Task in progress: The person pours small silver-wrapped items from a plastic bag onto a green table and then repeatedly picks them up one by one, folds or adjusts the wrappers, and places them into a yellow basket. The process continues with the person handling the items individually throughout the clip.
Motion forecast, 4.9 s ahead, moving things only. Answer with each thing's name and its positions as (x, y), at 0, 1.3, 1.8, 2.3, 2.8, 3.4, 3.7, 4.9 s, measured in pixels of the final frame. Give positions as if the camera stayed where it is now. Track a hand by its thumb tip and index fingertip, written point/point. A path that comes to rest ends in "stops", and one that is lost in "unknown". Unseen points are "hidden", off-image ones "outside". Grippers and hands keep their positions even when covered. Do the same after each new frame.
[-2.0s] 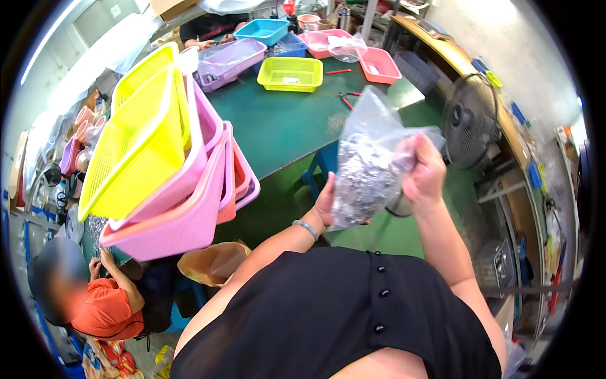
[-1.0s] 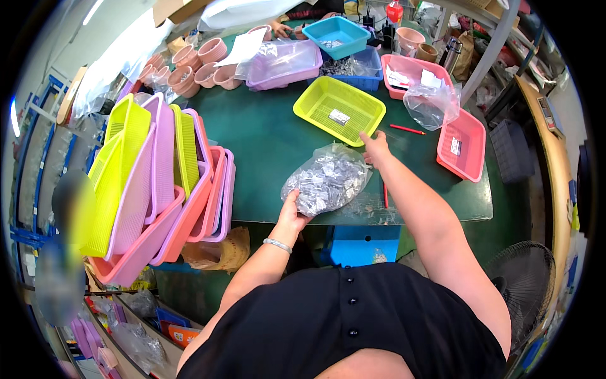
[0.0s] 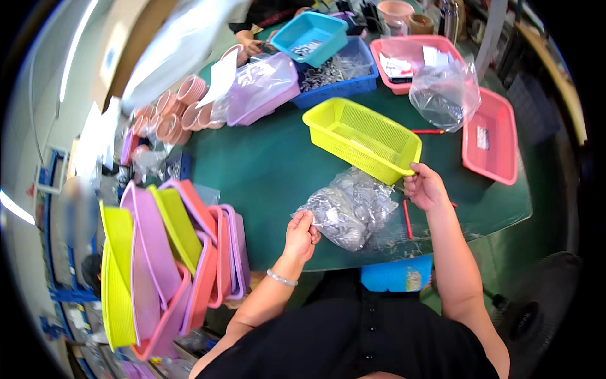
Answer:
clear plastic bag: (348, 209) (365, 188) (370, 175) (354, 168) (300, 170) (260, 144) (267, 168) (272, 160)
yellow mesh basket: (363, 139) (385, 135) (390, 130) (395, 134) (383, 129) (384, 121) (377, 120) (275, 179)
heap of small silver pieces: (348, 213) (358, 187) (356, 185) (359, 201) (362, 194) stops
left hand: (309, 210)/(311, 217) (327, 161)/(329, 174) (340, 113)/(344, 124) (315, 117)/(321, 125) (228, 139)/(238, 134) (212, 187)/(216, 176) (247, 209)/(254, 203) (258, 214)/(253, 213)
right hand: (414, 164)/(411, 170) (427, 172)/(421, 173) (430, 165)/(426, 170) (424, 166)/(421, 170) (423, 158)/(421, 164) (426, 149)/(427, 152) (420, 146)/(418, 146) (395, 276)/(391, 277)

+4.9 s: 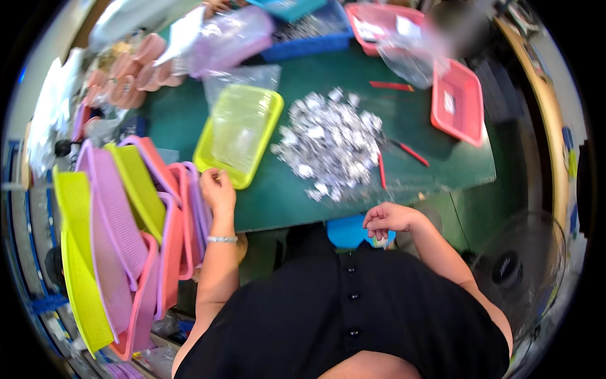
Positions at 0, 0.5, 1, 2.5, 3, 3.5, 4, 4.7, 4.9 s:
blue plastic stool: (358, 233) (358, 236) (346, 249) (334, 225) hidden hidden hidden hidden hidden
heap of small silver pieces: (329, 144) (329, 144) (329, 144) (326, 163) (314, 164) stops
small silver piece: hidden hidden hidden hidden (327, 162) (318, 163) (314, 166) stops
left hand: (222, 172)/(217, 172) (291, 218)/(290, 200) (296, 222)/(289, 201) (318, 183)/(308, 154) (319, 170)/(319, 160) (309, 162)/(314, 159) (303, 164)/(310, 164) stops
right hand: (370, 227)/(366, 228) (374, 211)/(373, 201) (358, 226)/(359, 218) (354, 180)/(357, 162) (338, 160)/(338, 159) (329, 166)/(324, 165) (327, 168)/(320, 167) stops

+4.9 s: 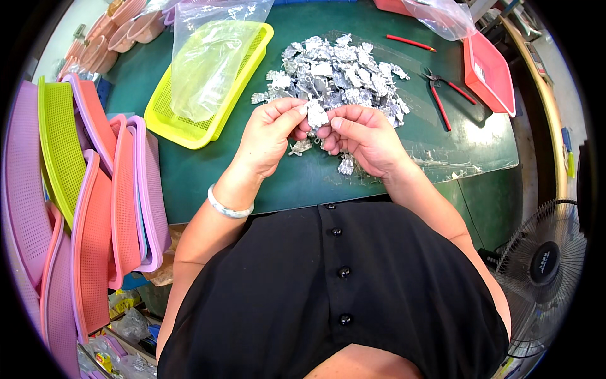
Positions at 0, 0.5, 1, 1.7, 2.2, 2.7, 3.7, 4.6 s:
small silver piece: (317, 116) (317, 116) (316, 113) (305, 114) (302, 128) (311, 134) hidden hidden
small silver piece: hidden hidden hidden hidden hidden (351, 87) (324, 109) (312, 121)
left hand: (302, 107)/(312, 109) (302, 110)/(310, 108) (301, 108)/(315, 99) (287, 105)/(308, 104) (292, 110)/(305, 118) (318, 114)/(325, 111) (301, 104)/(307, 114) (295, 109)/(308, 101)
right hand: (336, 120)/(325, 118) (331, 122)/(324, 117) (326, 128)/(328, 119) (346, 123)/(345, 113) (358, 92)/(362, 79) (367, 84)/(361, 83) (349, 112)/(337, 109) (332, 125)/(324, 116)

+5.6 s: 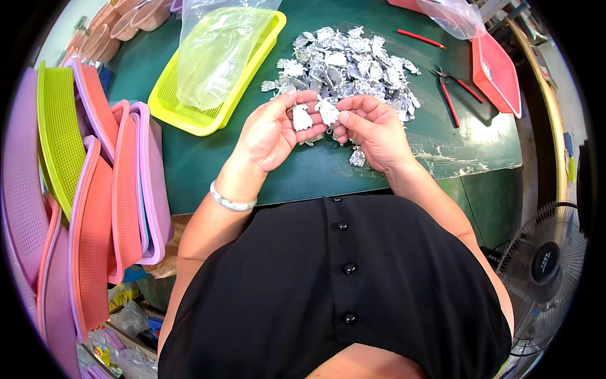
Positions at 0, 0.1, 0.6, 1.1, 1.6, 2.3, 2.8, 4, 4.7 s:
small silver piece: (301, 117) (303, 118) (307, 120) (304, 120) (304, 123) (302, 125) (303, 126) hidden (306, 142)
left hand: (291, 93)/(315, 95) (290, 95)/(314, 95) (301, 114)/(311, 102) (290, 97)/(314, 100) (292, 97)/(313, 105) (291, 99)/(312, 105) (292, 100)/(313, 106) (321, 111)/(327, 107) (312, 111)/(323, 112)
right hand: (343, 113)/(337, 107) (343, 113)/(337, 107) (346, 114)/(339, 107) (344, 114)/(337, 108) (342, 117)/(334, 111) (344, 120)/(333, 115) (344, 122)/(333, 116) (348, 96)/(340, 90) (342, 112)/(332, 105)

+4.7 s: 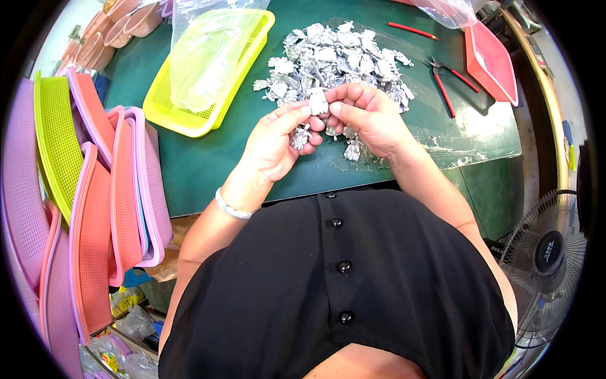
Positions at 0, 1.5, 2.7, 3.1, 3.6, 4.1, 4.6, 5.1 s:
small silver piece: (299, 138) (296, 129) (288, 131) (289, 134) (278, 125) (284, 133) (264, 150) (282, 129)
small silver piece: (318, 101) (309, 110) (292, 113) (302, 114) (306, 115) (296, 134) (267, 142) (283, 122)
left hand: (303, 107)/(315, 107) (296, 99)/(311, 101) (275, 97)/(300, 100) (281, 101)/(297, 106) (247, 100)/(281, 93) (267, 110)/(286, 102) (269, 123)/(276, 109) (288, 91)/(296, 86)
right hand: (334, 106)/(324, 100) (323, 121)/(314, 101) (325, 115)/(320, 100) (314, 123)/(311, 110) (320, 120)/(316, 109) (311, 129)/(305, 120) (333, 59)/(326, 42) (319, 91)/(310, 82)

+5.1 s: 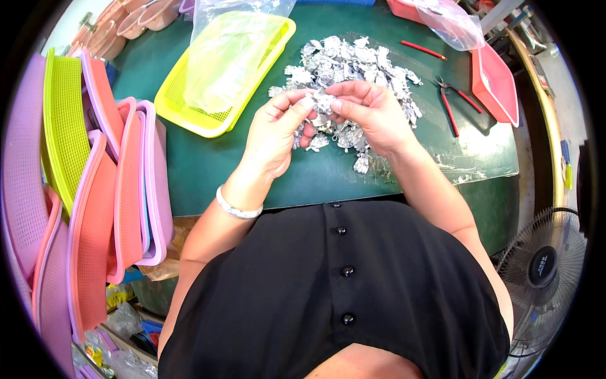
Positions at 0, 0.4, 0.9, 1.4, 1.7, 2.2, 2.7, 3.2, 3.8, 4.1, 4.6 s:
small silver piece: (297, 137) (295, 139) (294, 140) (294, 143) (288, 144) (285, 147) (287, 150) (294, 154) (287, 159) (284, 159) (282, 156)
small silver piece: (299, 131) (298, 131) (297, 133) (296, 137) (287, 135) (284, 139) (287, 144) (290, 147) (288, 153) (285, 154) (283, 150)
small silver piece: (323, 102) (321, 118) (319, 122) (316, 127) (315, 125) (311, 131) (311, 133) (298, 139) (289, 149) stops
left hand: (307, 100)/(313, 96) (305, 104)/(313, 105) (306, 106)/(314, 108) (302, 109)/(312, 111) (282, 111)/(298, 108) (278, 116)/(293, 110) (287, 123)/(295, 112) (283, 121)/(301, 112) (295, 135)/(299, 119) (296, 133)/(300, 123) (293, 129)/(297, 120)

